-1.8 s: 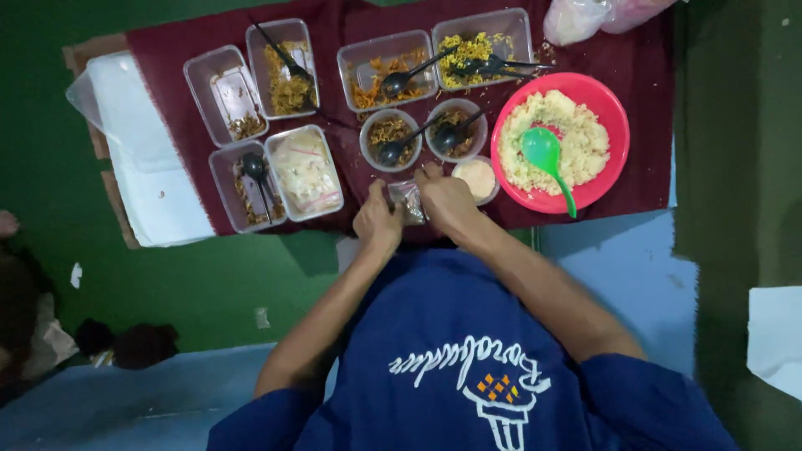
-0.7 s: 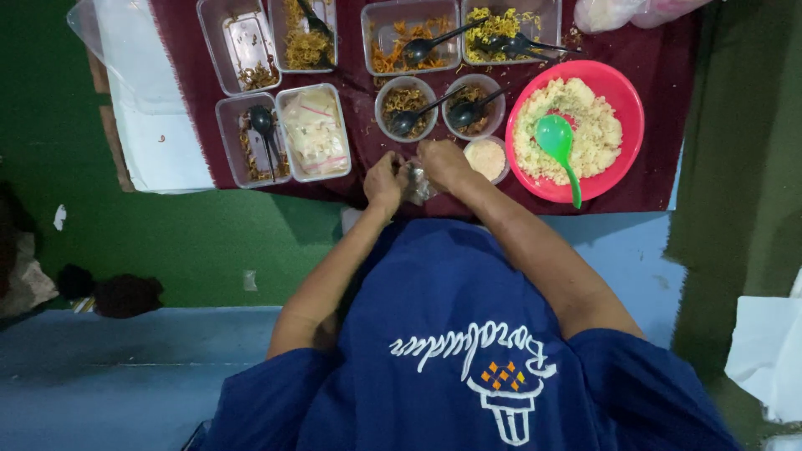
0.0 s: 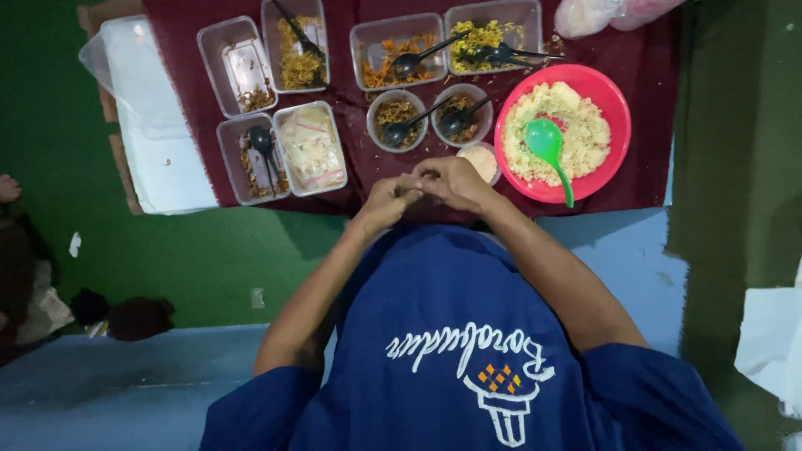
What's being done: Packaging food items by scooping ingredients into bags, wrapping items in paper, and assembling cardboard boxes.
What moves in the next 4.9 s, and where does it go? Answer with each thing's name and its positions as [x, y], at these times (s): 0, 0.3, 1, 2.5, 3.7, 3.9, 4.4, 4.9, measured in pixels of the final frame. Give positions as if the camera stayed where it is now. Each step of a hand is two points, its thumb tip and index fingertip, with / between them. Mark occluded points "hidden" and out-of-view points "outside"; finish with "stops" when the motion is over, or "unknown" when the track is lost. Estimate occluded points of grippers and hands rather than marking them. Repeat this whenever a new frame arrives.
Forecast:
small clear zip bags of toppings: [419, 190] [423, 193] [485, 224] [466, 184] [455, 190] [468, 191] [555, 211] [709, 262]
clear plastic molding cup: [479, 163] [479, 163] [479, 163] [469, 166] [478, 172] [495, 170] [587, 210] [707, 284]
round molded rice portion: [479, 163] [479, 163] [479, 163] [469, 166] [477, 172] [494, 170] [587, 208] [706, 283]
left hand: [422, 192]/[423, 186] [434, 197]/[430, 207] [491, 219]/[477, 226] [488, 174]/[484, 180] [474, 174]/[475, 169] [486, 173]/[491, 162] [580, 195]/[590, 190] [765, 264]/[764, 260]
right hand: [417, 186]/[413, 179] [426, 191]/[424, 181] [496, 212]/[497, 203] [480, 182]/[475, 189] [483, 173]/[476, 159] [505, 166]/[493, 153] [604, 201]/[586, 181] [740, 302]/[719, 270]

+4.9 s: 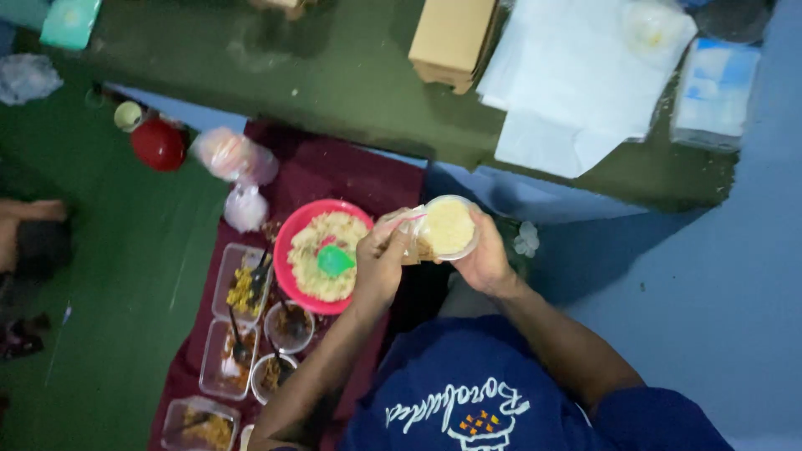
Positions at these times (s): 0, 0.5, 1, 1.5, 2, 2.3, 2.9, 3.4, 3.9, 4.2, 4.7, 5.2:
small clear zip bags of toppings: [415, 241] [496, 110] [498, 99] [491, 93] stops
clear plastic molding cup: [447, 228] [541, 171] [596, 136] [618, 62] [586, 74] [584, 75] [585, 70] [583, 70] [577, 71] [575, 79] [582, 69] [583, 65]
round molded rice portion: [447, 227] [541, 168] [596, 134] [618, 62] [586, 74] [585, 75] [585, 70] [581, 70] [574, 71] [572, 78] [580, 69] [580, 64]
left hand: [411, 225]/[414, 216] [490, 120]/[486, 120] [484, 102]/[466, 107] [475, 102]/[451, 99] [471, 100]/[452, 91] [465, 102]/[448, 97] [465, 98]/[455, 90] [461, 106]/[454, 94] [495, 112]/[486, 99] [546, 104]/[554, 77] [545, 124]/[544, 92] [545, 125]/[556, 100]
right hand: [472, 206]/[446, 205] [574, 149]/[538, 153] [645, 114]/[595, 117] [596, 75]/[624, 38] [562, 102]/[608, 49] [561, 105]/[610, 54] [559, 90]/[616, 37] [563, 94]/[596, 42] [568, 97]/[583, 48] [576, 103]/[577, 54] [571, 93]/[588, 42] [568, 84]/[597, 38]

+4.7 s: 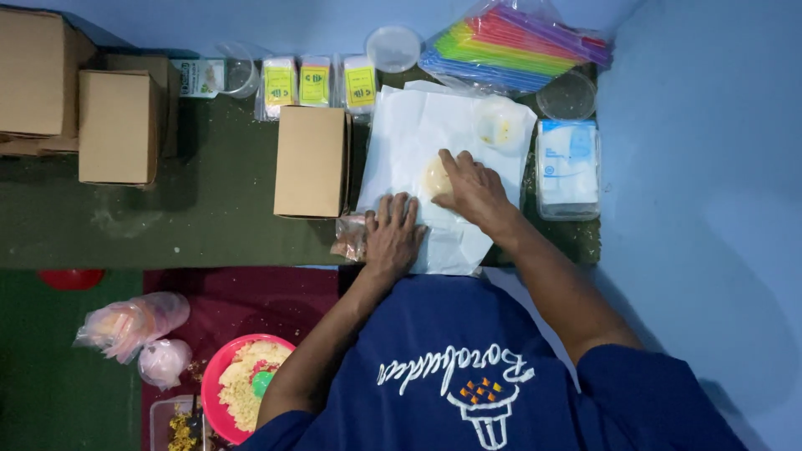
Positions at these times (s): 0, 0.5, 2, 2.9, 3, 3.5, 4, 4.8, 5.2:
clear plastic molding cup: [441, 178] [441, 173] [443, 173] [572, 167] [569, 167] [590, 171] [583, 175] stops
clear plastic cup with yellow crumbs: [500, 124] [500, 124] [500, 124] [500, 124] [500, 124] [500, 124] [505, 126] [572, 93] [572, 93]
right hand: [437, 201]/[440, 153] [432, 194]/[446, 148] [429, 193]/[446, 142] [594, 156]/[571, 151] [580, 159]/[576, 159] [584, 159]/[619, 158] [494, 154]/[496, 149] [486, 186]/[486, 174] [470, 214]/[471, 208]

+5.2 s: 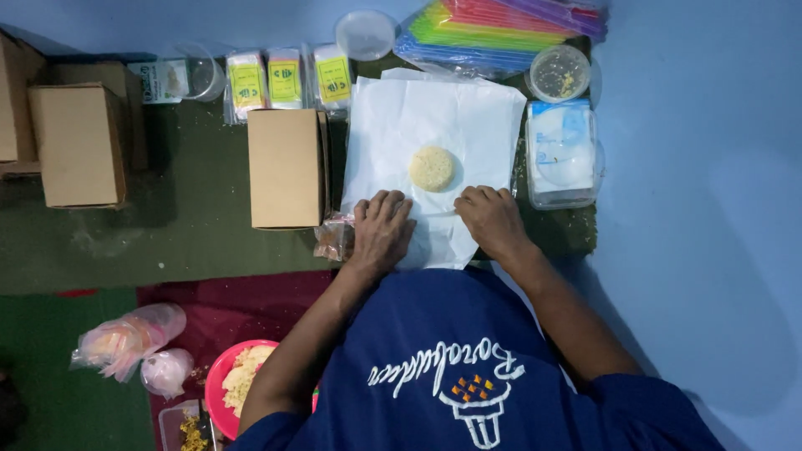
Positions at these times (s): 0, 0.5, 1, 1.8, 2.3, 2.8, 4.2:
left hand: [412, 221]/[413, 201] [413, 203]/[412, 202] [414, 206]/[412, 203] [422, 227]/[412, 171] [419, 193]/[416, 191] [412, 184]/[408, 187] [447, 203]/[448, 191]
right hand: [456, 210]/[458, 203] [464, 201]/[464, 200] [454, 209]/[455, 199] [450, 196]/[450, 193] [451, 190]/[455, 186] [462, 187]/[465, 179] [467, 164]/[476, 175]

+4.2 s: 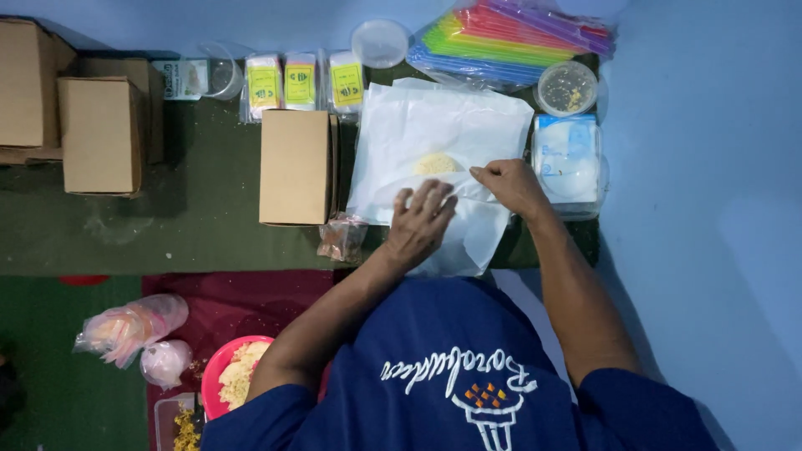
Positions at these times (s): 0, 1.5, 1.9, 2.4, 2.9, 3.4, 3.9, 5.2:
left hand: [452, 206]/[453, 194] [449, 222]/[442, 182] [440, 220]/[435, 191] [440, 213]/[433, 184] [432, 213]/[417, 192] [440, 203]/[432, 170] [443, 217]/[441, 181] [446, 217]/[445, 183]
right hand: [473, 170]/[482, 182] [452, 168]/[446, 165] [453, 195]/[447, 188] [454, 201]/[455, 198] [465, 179]/[469, 175] [466, 182]/[467, 154] [617, 383]/[606, 404] [484, 170]/[493, 156]

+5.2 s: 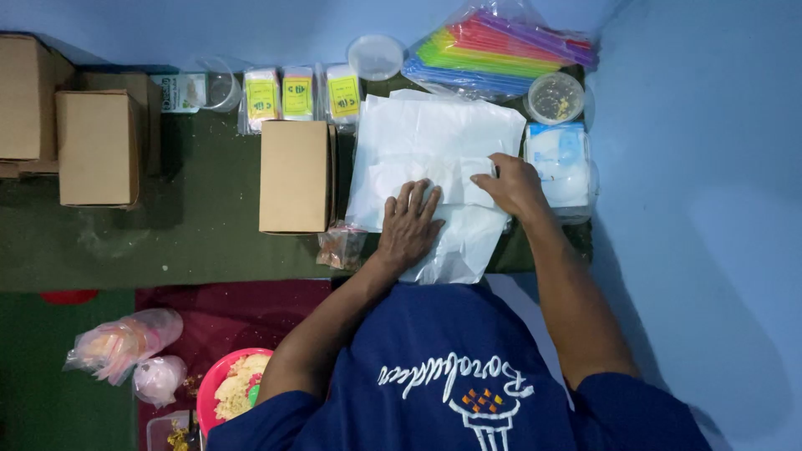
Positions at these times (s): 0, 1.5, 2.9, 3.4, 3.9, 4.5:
white wrapping paper sheet: [436, 159] [430, 163] [423, 161] [419, 161] [413, 163] [411, 161]
left hand: [441, 223]/[439, 189] [442, 220]/[441, 192] [409, 189]/[406, 168] [391, 173]/[381, 159] [390, 171]/[384, 169] [397, 179]/[385, 169]
right hand: [476, 176]/[485, 163] [447, 180]/[449, 172] [425, 194]/[422, 164] [421, 198]/[419, 170] [421, 196]/[413, 174] [420, 195]/[410, 183]

